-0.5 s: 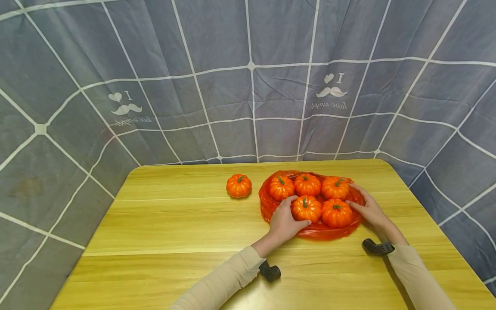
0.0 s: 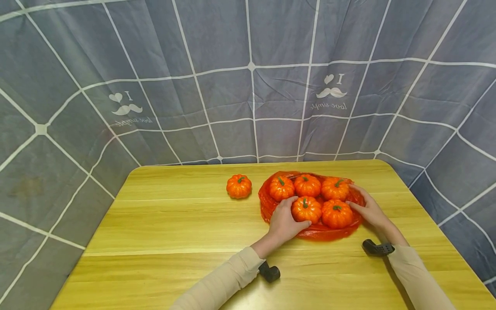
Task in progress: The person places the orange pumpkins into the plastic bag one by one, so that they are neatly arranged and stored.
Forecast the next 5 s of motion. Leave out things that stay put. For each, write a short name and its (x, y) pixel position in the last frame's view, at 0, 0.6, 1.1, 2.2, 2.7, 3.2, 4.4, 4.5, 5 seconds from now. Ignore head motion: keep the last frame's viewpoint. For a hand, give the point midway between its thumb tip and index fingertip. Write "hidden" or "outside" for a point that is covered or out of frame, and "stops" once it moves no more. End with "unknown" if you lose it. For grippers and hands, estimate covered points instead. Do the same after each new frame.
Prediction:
small orange pumpkin: (239, 186) (239, 186) (239, 186) (239, 186) (238, 186) (242, 188) (263, 180) (268, 183) (283, 195)
left hand: (302, 209) (289, 193) (255, 177) (235, 184) (235, 185) (238, 187) (259, 180) (264, 182) (280, 194)

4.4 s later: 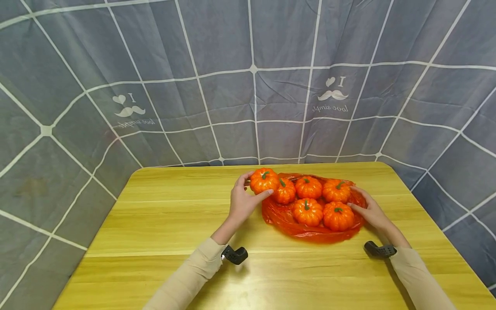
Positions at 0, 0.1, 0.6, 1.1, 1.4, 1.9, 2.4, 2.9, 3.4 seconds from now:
small orange pumpkin: (264, 182) (270, 184) (284, 196) (283, 205) (281, 209) (279, 211) (282, 212) stops
left hand: (261, 182) (266, 184) (281, 195) (280, 204) (278, 207) (277, 211) (280, 211) (280, 210) (273, 212)

